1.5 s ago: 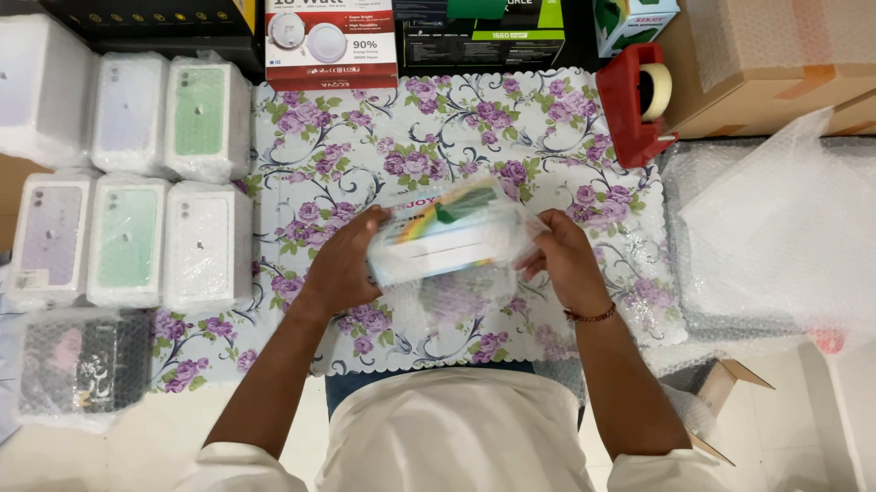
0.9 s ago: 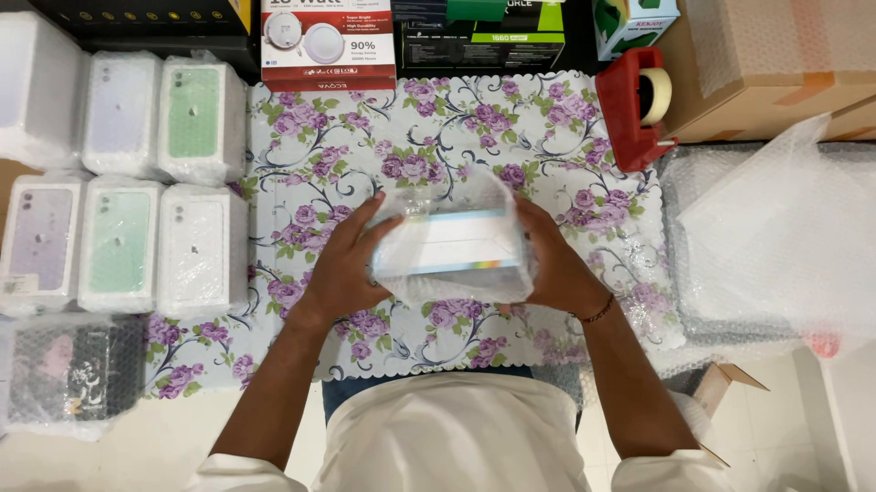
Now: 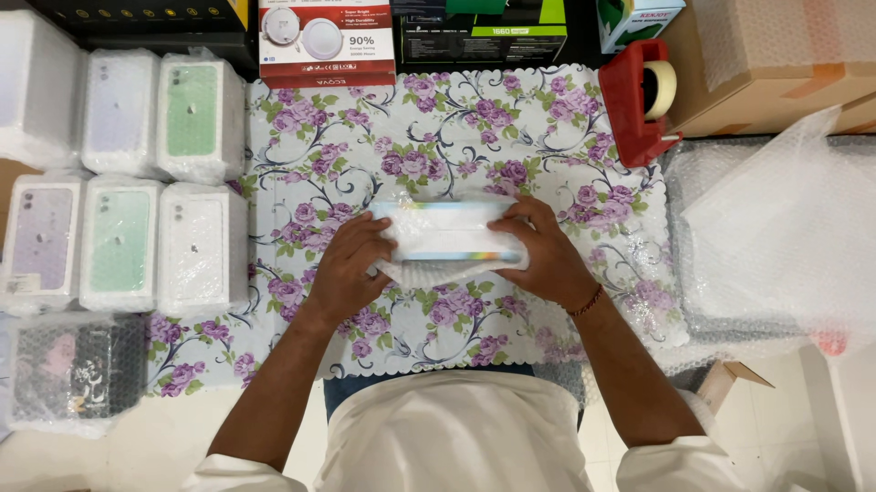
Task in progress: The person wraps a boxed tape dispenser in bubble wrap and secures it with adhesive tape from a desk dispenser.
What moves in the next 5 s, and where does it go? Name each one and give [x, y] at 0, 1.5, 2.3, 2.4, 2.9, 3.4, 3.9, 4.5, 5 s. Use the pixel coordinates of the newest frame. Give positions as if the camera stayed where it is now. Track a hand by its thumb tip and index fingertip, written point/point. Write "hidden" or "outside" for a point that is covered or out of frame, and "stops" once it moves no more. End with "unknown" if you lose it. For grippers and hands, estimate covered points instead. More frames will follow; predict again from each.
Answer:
Kenjoy tape dispenser box in bubble wrap: [452, 238] [455, 233] [440, 223] stops
left hand: [402, 259]/[388, 260] [388, 213]/[399, 212] [523, 256]/[513, 213] [524, 256]/[515, 212] [512, 237]/[499, 206] stops
right hand: [490, 263]/[491, 226] [499, 208]/[507, 199] [529, 175]/[503, 182] [547, 179]/[514, 185] [521, 228]/[524, 216] [676, 124]/[671, 138] [669, 121]/[671, 132] [666, 131]/[663, 144] [667, 140]/[656, 156]

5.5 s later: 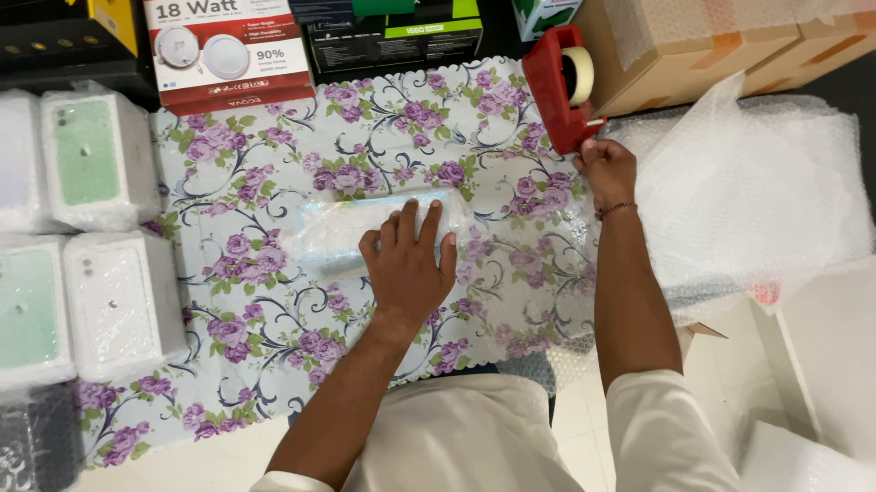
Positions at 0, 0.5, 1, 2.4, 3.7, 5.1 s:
Kenjoy tape dispenser box in bubble wrap: [376, 230] [367, 232] [368, 229] [386, 232] [399, 234] [399, 234]
left hand: [452, 235]/[436, 206] [450, 235]/[437, 204] [455, 233]/[436, 209] [324, 225]/[327, 233] [336, 217]/[331, 212] [335, 216]/[331, 209]
right hand: [588, 138]/[583, 145] [434, 198]/[432, 196] [424, 199]/[434, 199] [422, 187]/[424, 182] [595, 105]/[600, 110] [596, 125]/[590, 133]

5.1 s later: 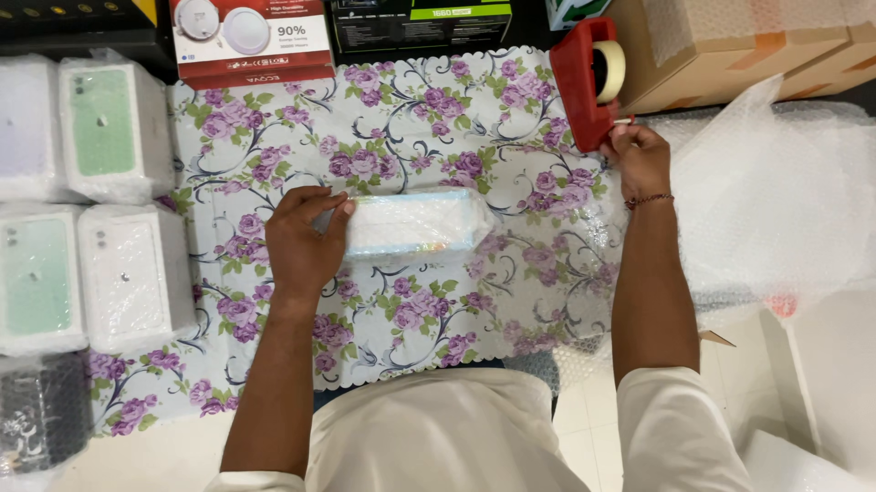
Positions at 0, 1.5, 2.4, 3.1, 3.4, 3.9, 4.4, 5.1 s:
Kenjoy tape dispenser box in bubble wrap: [411, 224] [383, 232] [394, 252] [397, 229] [403, 217] [394, 206] [398, 213] [393, 213]
clear bubble wrap sheet: [764, 195] [764, 195] [764, 195] [764, 195] [764, 195] [764, 195] [762, 199] [794, 162]
left hand: [347, 202]/[343, 195] [334, 209]/[327, 183] [334, 256]/[338, 247] [392, 275]/[383, 239] [398, 260]/[394, 226] [401, 253]/[381, 221] [377, 274]/[337, 241] [413, 303]/[388, 270]
right hand: [618, 123]/[611, 131] [354, 199]/[371, 202] [471, 186]/[468, 174] [544, 253]/[541, 240] [643, 270]/[648, 255] [542, 283]/[547, 272] [664, 204]/[678, 194] [863, 192]/[860, 211]

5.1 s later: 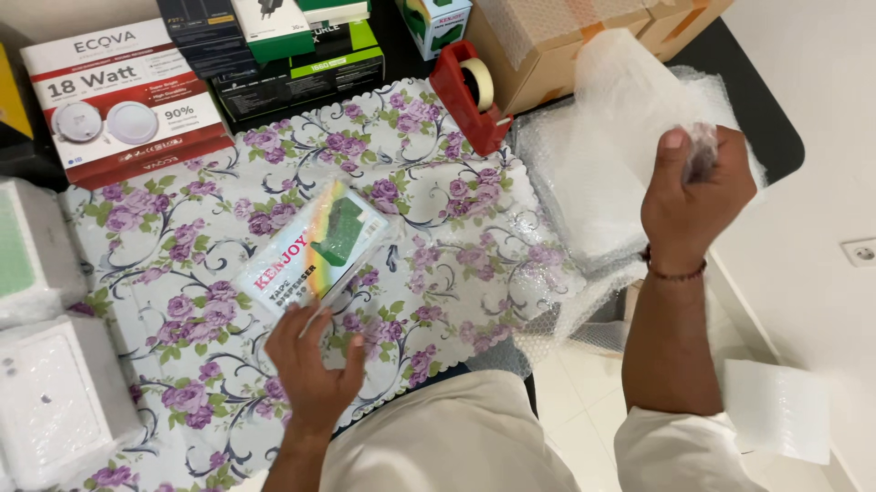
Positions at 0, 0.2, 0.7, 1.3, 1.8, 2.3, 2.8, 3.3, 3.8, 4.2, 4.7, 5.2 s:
Kenjoy tape dispenser box in bubble wrap: [318, 254] [318, 254] [305, 257] [332, 178] [357, 173] [357, 173] [357, 173] [357, 173] [355, 169] [378, 140] [238, 349] [223, 281]
clear bubble wrap sheet: [641, 123] [527, 178] [397, 383] [244, 436] [243, 385] [344, 297] [324, 208] [305, 287] [306, 303] [298, 311] [277, 331] [277, 331]
left hand: [360, 334]/[328, 309] [453, 375]/[409, 320] outside/[310, 447] outside [191, 411]/[101, 395] [176, 331]/[159, 312] [199, 249]/[155, 249] [126, 381]/[123, 364] [161, 366]/[159, 362] [177, 402]/[116, 461] [254, 371]/[164, 354] [224, 328]/[108, 297]
right hand: [678, 133]/[687, 147] [513, 266]/[513, 233] [400, 232]/[359, 198] [358, 225]/[364, 139] [384, 456]/[341, 343] [462, 244]/[451, 254] [472, 185]/[466, 185] [432, 327]/[417, 343] [384, 227]/[412, 140] [412, 189]/[448, 122] [340, 362]/[344, 291] [328, 294]/[305, 228]

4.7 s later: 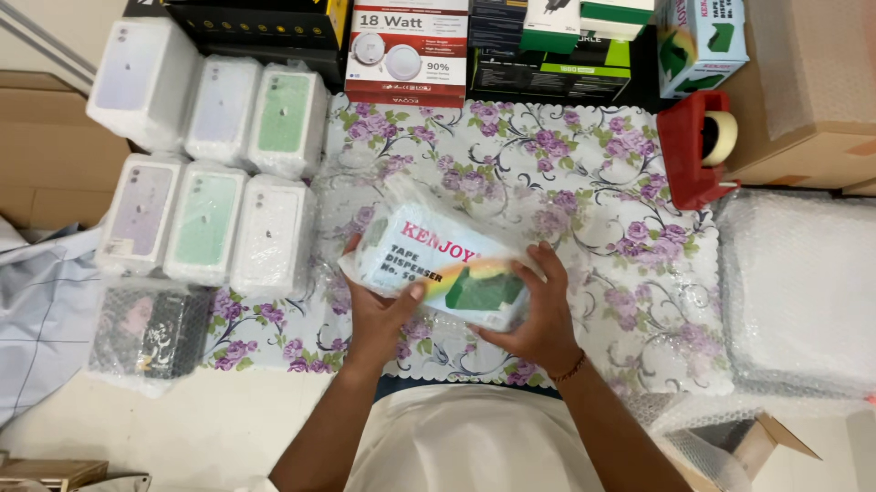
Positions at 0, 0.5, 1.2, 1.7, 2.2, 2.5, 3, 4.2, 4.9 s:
Kenjoy tape dispenser box in bubble wrap: [441, 264] [443, 207] [471, 240] [479, 235] [479, 238] [480, 238] [484, 238] [470, 237] [473, 239]
left hand: [423, 289]/[364, 242] [407, 246]/[346, 182] [429, 279]/[395, 252] [511, 267]/[511, 237] [505, 269]/[515, 236] [508, 273]/[520, 237] [543, 283]/[524, 239] [351, 240]/[320, 203] [322, 229]/[300, 207]
right hand: [472, 323]/[514, 265] [491, 261]/[500, 198] [549, 267]/[515, 255] [563, 268]/[598, 263] [568, 269]/[591, 256] [541, 254]/[554, 227] [549, 267]/[562, 236] [514, 258]/[502, 229] [514, 258]/[501, 230]

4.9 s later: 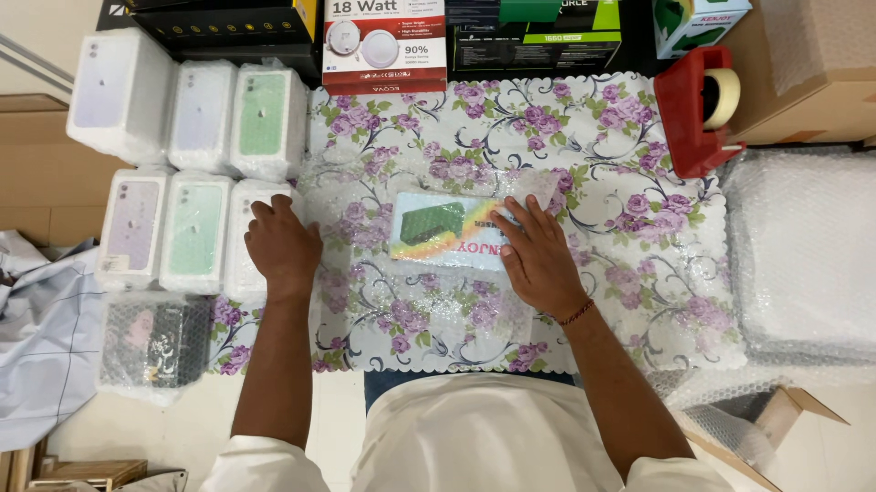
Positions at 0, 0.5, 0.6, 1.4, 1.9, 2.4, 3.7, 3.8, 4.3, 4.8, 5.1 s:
clear bubble wrap sheet: [418, 260] [418, 262] [418, 262] [452, 258] [460, 256] [459, 252] [464, 246] [463, 245] [464, 239] [466, 234] [463, 247]
left hand: [313, 229]/[288, 209] [320, 221]/[282, 191] [318, 218]/[288, 186] [430, 211]/[432, 202] [440, 244]/[454, 203] [387, 265]/[426, 259] [410, 275]/[418, 280] [409, 272]/[413, 280] [416, 292]/[407, 276] [416, 274]/[406, 272] [438, 270]/[443, 241]
right hand: [505, 246]/[491, 217] [505, 246]/[491, 216] [505, 246]/[492, 216] [503, 246]/[489, 215] [516, 247]/[508, 204] [548, 265]/[513, 254] [514, 297]/[509, 289] [514, 294]/[510, 289] [512, 287]/[522, 288] [521, 286]/[529, 293] [515, 280]/[514, 276]

